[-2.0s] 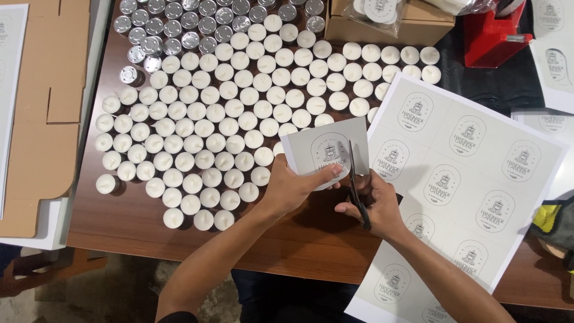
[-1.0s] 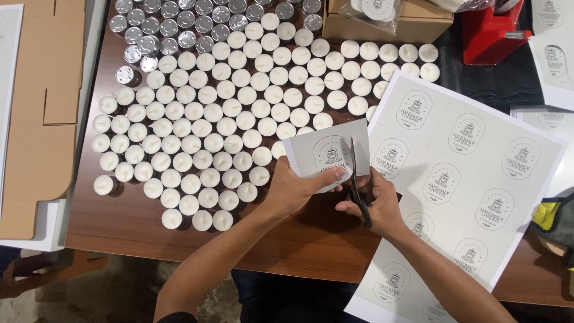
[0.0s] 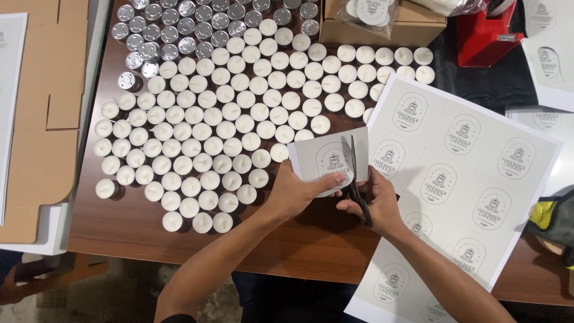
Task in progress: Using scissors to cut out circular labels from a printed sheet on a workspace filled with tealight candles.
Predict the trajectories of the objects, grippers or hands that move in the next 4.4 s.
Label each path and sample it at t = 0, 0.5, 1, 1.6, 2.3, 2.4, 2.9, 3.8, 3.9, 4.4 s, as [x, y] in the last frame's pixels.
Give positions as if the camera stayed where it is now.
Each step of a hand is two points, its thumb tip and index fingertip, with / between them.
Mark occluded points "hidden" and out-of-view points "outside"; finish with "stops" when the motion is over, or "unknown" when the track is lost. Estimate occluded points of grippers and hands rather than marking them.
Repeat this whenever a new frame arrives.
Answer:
small paper piece with printed oval label: [333, 162] [335, 164] [336, 164] [334, 166] [338, 172] [338, 172] [336, 172] [333, 174] stops
left hand: [346, 182]/[338, 164] [346, 182]/[341, 167] [342, 183]/[339, 169] [337, 186]/[334, 173] [348, 188]/[349, 182] [348, 188]/[349, 180] [339, 188]/[342, 181] [335, 192]/[340, 178] [332, 193]/[338, 178] [337, 190]/[339, 179]
right hand: [333, 201]/[349, 181] [335, 202]/[350, 180] [336, 202]/[351, 180] [340, 204]/[358, 188] [342, 220]/[354, 192] [341, 219]/[354, 192] [341, 220]/[355, 195] [344, 215]/[363, 196] [342, 216]/[363, 197] [343, 212]/[361, 193]

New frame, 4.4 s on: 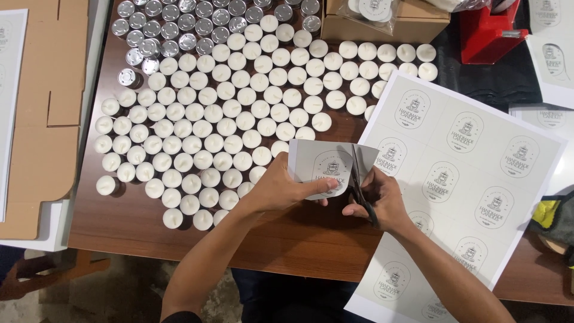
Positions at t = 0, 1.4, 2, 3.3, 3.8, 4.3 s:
black-handled scissors: [358, 188] [356, 190] [357, 192] [356, 196] [365, 179] [346, 184]
small paper piece with printed oval label: [331, 171] [325, 174] [324, 176] [318, 177] [337, 151] [306, 142]
left hand: [337, 188]/[339, 177] [331, 191]/[331, 182] [325, 195]/[326, 186] [319, 196]/[319, 186] [341, 186]/[337, 162] [314, 143]/[310, 127]
right hand: [344, 210]/[361, 191] [344, 218]/[360, 193] [344, 220]/[359, 193] [343, 221]/[361, 197] [345, 200]/[363, 180] [333, 211]/[350, 178]

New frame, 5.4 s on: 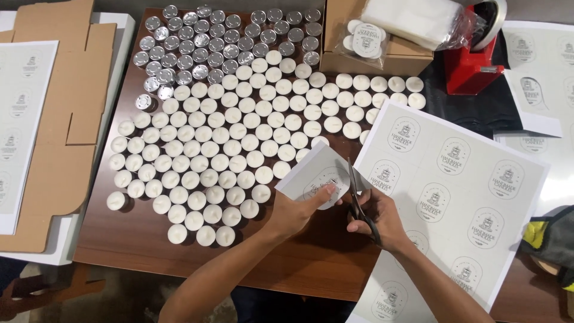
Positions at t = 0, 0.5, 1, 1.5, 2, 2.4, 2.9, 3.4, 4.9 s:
left hand: [339, 190]/[334, 170] [339, 188]/[334, 167] [336, 189]/[333, 165] [336, 192]/[333, 169] [335, 195]/[333, 171] [332, 194]/[333, 174] [335, 197]/[335, 177] [333, 198]/[334, 179] [323, 200]/[329, 185]

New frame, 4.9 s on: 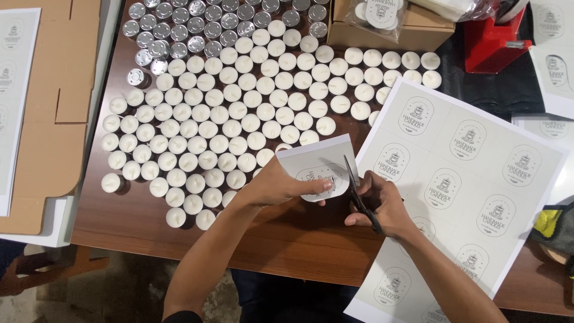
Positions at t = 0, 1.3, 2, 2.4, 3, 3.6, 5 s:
small paper piece with printed oval label: [317, 173] [325, 163] stops
left hand: [328, 186]/[335, 170] [348, 169]/[341, 174] [342, 164]/[337, 166] [342, 165]/[336, 157] [342, 171]/[339, 159] [338, 173]/[334, 162] [339, 178]/[337, 176]
right hand: [343, 224]/[360, 199] [341, 212]/[359, 191] [337, 217]/[355, 193] [338, 214]/[355, 194] [334, 209]/[354, 192] [338, 213]/[357, 196] [341, 216]/[359, 195]

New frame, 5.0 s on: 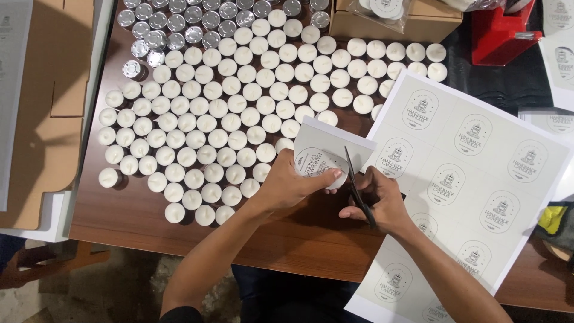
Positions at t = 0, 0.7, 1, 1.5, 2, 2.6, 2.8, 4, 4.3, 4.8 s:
left hand: [342, 174]/[339, 172] [334, 176]/[333, 172] [331, 181]/[331, 177] [332, 179]/[331, 177] [324, 187]/[324, 184] [343, 168]/[339, 168] [343, 164]/[342, 164] [343, 167]/[343, 170] [343, 169]/[343, 171] [340, 170]/[339, 174]
right hand: [342, 212]/[361, 191] [341, 216]/[360, 194] [340, 220]/[357, 195] [341, 221]/[355, 193] [346, 225]/[357, 196] [339, 213]/[356, 187] [338, 210]/[356, 187] [336, 211]/[354, 190] [338, 213]/[355, 190] [341, 214]/[356, 194]

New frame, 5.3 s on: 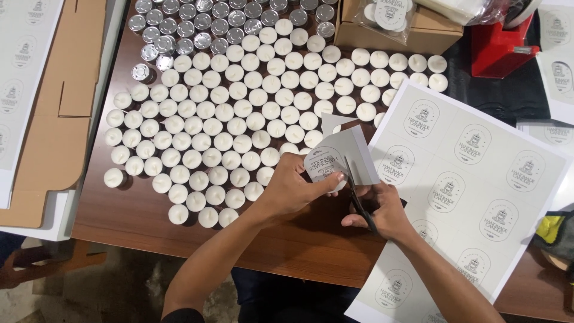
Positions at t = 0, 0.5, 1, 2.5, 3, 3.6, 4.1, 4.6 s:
small paper piece with printed oval label: [332, 163] [330, 165] [330, 166] [332, 170] [332, 171] [333, 173] stops
left hand: [339, 180]/[338, 182] [344, 179]/[344, 180] [342, 182]/[340, 185] [343, 184]/[340, 192] [344, 186]/[341, 193] [344, 188]/[341, 195] stops

